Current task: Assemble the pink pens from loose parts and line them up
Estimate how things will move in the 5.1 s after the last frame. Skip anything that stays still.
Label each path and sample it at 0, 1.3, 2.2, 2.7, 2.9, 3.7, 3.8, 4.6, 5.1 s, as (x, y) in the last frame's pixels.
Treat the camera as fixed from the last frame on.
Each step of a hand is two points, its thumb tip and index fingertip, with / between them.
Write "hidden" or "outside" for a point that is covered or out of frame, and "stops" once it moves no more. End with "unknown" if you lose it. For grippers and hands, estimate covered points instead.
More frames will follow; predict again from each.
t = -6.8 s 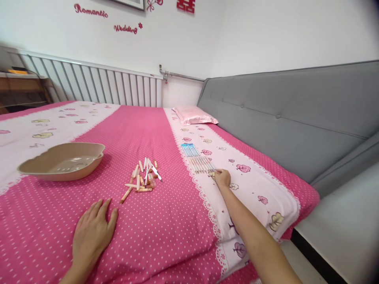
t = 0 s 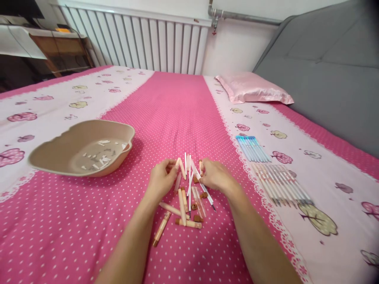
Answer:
pink pen lower barrel: (176, 166) (193, 176) (193, 175) (192, 175) (192, 174) (188, 171) (186, 170) (179, 167) (183, 168)
white pen refill: (195, 170) (212, 135) (204, 141) (201, 144) (198, 145) (188, 155) (187, 152) (178, 148) (184, 151)
peach pen upper barrel with brown end: (201, 166) (201, 166) (201, 166) (201, 166) (201, 166) (201, 166) (201, 166) (203, 160) (204, 156)
left hand: (180, 165)/(179, 166) (199, 172)/(199, 169) (199, 173)/(198, 169) (198, 172)/(198, 168) (196, 170)/(197, 166) (192, 165)/(192, 162) (190, 164)/(190, 160) (183, 161)/(181, 157) (189, 163)/(186, 160)
right hand: (202, 179)/(203, 170) (209, 150)/(224, 108) (204, 154)/(211, 117) (202, 155)/(203, 124) (199, 157)/(199, 128) (200, 155)/(184, 145) (201, 153)/(189, 138) unknown

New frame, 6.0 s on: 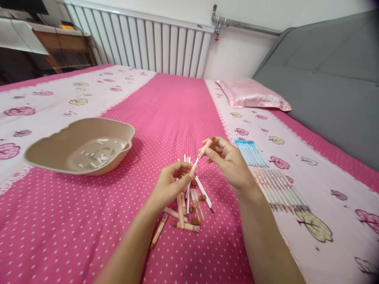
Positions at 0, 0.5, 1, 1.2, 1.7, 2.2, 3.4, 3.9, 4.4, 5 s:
peach pen upper barrel with brown end: (205, 148) (201, 151) stops
right hand: (205, 148)/(203, 145) (199, 153)/(197, 148) (198, 156)/(194, 152) (197, 156)/(193, 153) (196, 160)/(192, 153) (196, 159)/(190, 151) (192, 163)/(192, 160) (197, 164)/(190, 151) (194, 164)/(192, 157) (192, 162)/(196, 159)

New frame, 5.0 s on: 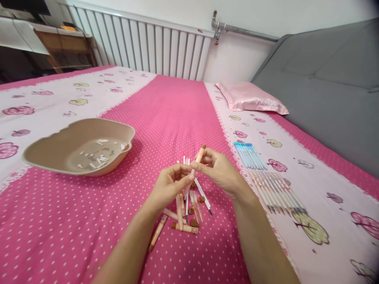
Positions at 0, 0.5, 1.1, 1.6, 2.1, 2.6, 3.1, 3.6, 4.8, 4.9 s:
left hand: (196, 176)/(196, 173) (195, 172)/(197, 171) (196, 173)/(198, 171) (195, 172)/(198, 171) (196, 174)/(198, 171) (194, 172)/(198, 170) (195, 174)/(198, 171) (197, 176)/(198, 173) (195, 178)/(199, 182) (195, 179)/(198, 182)
right hand: (191, 164)/(195, 161) (196, 162)/(193, 147) (193, 164)/(193, 152) (195, 162)/(191, 147) (193, 164)/(193, 149) (195, 161)/(191, 147) (192, 165)/(192, 150) (192, 164)/(191, 151) (194, 169)/(188, 152) (193, 169)/(188, 152)

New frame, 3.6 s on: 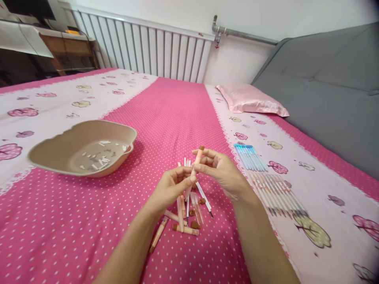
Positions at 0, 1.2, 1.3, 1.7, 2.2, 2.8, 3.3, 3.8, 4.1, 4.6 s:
pink pen lower barrel: (191, 183) (193, 187) (193, 187) (192, 187) (192, 188) (185, 176) (180, 173) (182, 174) (175, 168) (173, 165)
peach pen upper barrel with brown end: (199, 156) (197, 155) (197, 155) (195, 157) (193, 158) (182, 148) (176, 149) (184, 151) (190, 162) (190, 163)
small brown pen topper: hidden hidden hidden hidden hidden (201, 181) (202, 185) (199, 178) (204, 162) (208, 161)
left hand: (198, 177)/(199, 175) (196, 180)/(200, 183) (196, 180)/(200, 183) (197, 181)/(196, 183) (198, 183)/(193, 185) (190, 170)/(188, 171) (185, 165)/(183, 170) (189, 168)/(186, 169) (185, 167)/(181, 164) (181, 166)/(178, 162)
right hand: (194, 166)/(193, 152) (195, 171)/(189, 154) (195, 170)/(190, 154) (193, 171)/(189, 157) (192, 172)/(190, 160) (199, 183)/(196, 174) (207, 207)/(205, 202) (200, 184)/(201, 180) (200, 169)/(204, 164) (203, 167)/(205, 159)

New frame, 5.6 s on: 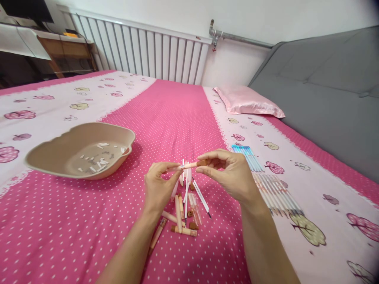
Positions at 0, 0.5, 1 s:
pink pen lower barrel: (174, 169) (179, 179) (182, 174)
peach pen upper barrel with brown end: (190, 166) (187, 154) (181, 151)
small brown pen topper: (201, 163) (192, 142) (182, 138)
right hand: (196, 169)/(197, 160) (190, 169)/(191, 148) (180, 182)/(180, 174)

